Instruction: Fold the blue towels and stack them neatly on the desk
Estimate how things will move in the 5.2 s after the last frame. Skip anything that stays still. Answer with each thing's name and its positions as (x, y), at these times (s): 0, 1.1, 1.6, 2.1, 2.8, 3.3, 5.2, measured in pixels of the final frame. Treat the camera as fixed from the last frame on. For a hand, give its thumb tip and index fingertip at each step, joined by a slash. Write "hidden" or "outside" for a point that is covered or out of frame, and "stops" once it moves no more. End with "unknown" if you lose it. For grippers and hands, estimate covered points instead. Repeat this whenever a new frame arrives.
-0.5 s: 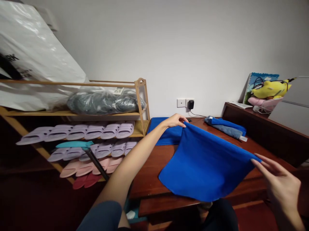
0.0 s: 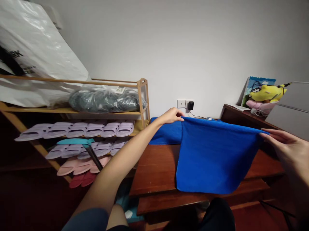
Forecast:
blue towel: (215, 154) (199, 136) (194, 139) (191, 160) (183, 169) (179, 161) (179, 163)
left hand: (184, 121)/(186, 120) (161, 103)/(160, 107) (149, 106)/(148, 112) (142, 111)/(138, 122) (156, 131)/(155, 137) (158, 133)/(157, 131) (149, 194)/(156, 189)

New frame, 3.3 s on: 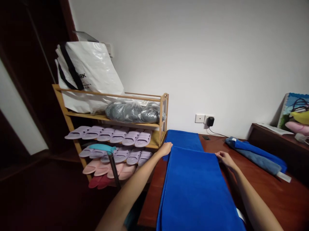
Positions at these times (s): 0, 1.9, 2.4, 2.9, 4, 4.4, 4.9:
blue towel: (197, 187) (199, 194) (199, 192) (199, 195) (198, 192) (199, 194) (198, 197)
left hand: (175, 148)/(174, 145) (162, 229)/(171, 225) (155, 228)/(165, 223) (157, 229)/(164, 229) (189, 206)/(191, 183) (193, 211)/(196, 187) (185, 178)/(186, 164)

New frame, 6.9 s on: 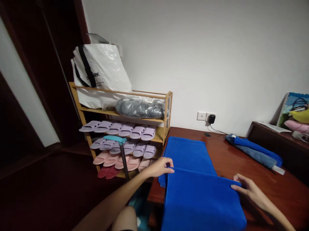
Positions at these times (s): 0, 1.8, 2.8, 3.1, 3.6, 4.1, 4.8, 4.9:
blue towel: (203, 202) (203, 175) (190, 177) (189, 173) (190, 167) stops
blue towel: (188, 156) (188, 156) (188, 156) (188, 156) (188, 156) (188, 156) (188, 156) (188, 138)
left hand: (174, 172)/(173, 170) (163, 134)/(158, 135) (172, 139)/(171, 141) (172, 138)/(171, 137) (170, 129)/(170, 132) (173, 136)/(171, 135) (179, 148)/(178, 142) (181, 156)/(180, 147)
right hand: (232, 184)/(235, 184) (258, 152)/(254, 151) (207, 146)/(208, 151) (207, 143)/(207, 147) (211, 136)/(210, 140) (205, 141)/(206, 144) (197, 151)/(200, 145) (197, 158)/(200, 150)

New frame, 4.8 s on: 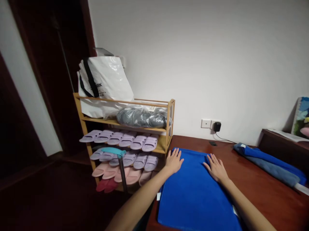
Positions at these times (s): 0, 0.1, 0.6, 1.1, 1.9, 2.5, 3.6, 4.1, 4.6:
blue towel: (196, 186) (197, 188) (196, 183) (195, 181) (191, 154) stops
gray-blue towel with lettering: (273, 169) (273, 169) (273, 169) (273, 169) (273, 169) (273, 169) (259, 176) (250, 199) (239, 205)
left hand: (184, 163)/(182, 155) (186, 173)/(185, 161) (185, 206)/(187, 183) (182, 206)/(188, 189) (186, 169)/(188, 159) (185, 165)/(185, 156) (184, 164)/(184, 156) (196, 175)/(201, 168) outside
right hand: (204, 167)/(207, 159) (205, 176)/(207, 165) (206, 205)/(204, 183) (217, 221)/(217, 194) unknown

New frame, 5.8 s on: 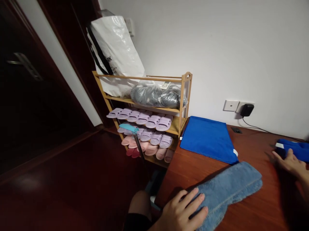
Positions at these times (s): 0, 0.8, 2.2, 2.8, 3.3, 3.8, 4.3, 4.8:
gray-blue towel with lettering: (225, 191) (220, 208) (235, 228) outside (249, 229) (247, 227) (254, 214) outside
left hand: (204, 228)/(206, 209) (172, 193)/(189, 199) (170, 199)/(192, 191) (200, 213)/(203, 213) (192, 211)/(202, 215) (182, 200)/(203, 197) outside outside/(244, 229)

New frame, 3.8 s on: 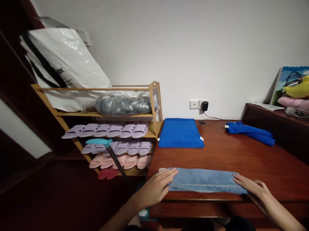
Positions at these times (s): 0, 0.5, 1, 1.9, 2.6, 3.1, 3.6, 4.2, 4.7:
gray-blue towel with lettering: (205, 180) (212, 173) (221, 179) (210, 175) (221, 184) (216, 183) (190, 185) (191, 183) (188, 176)
left hand: (164, 188)/(180, 177) (204, 202)/(205, 197) (209, 186)/(207, 186) (200, 191)/(202, 176) (206, 205)/(208, 189) (197, 187)/(199, 166) (163, 192)/(169, 170) (162, 153)/(162, 145) (162, 147)/(162, 146)
right hand: (245, 192)/(234, 181) (233, 154)/(224, 150) (218, 140)/(218, 139) (214, 181)/(211, 172) (240, 173)/(240, 163) (220, 166)/(222, 155) (213, 167)/(214, 156) (204, 150)/(208, 154) (205, 146)/(209, 148)

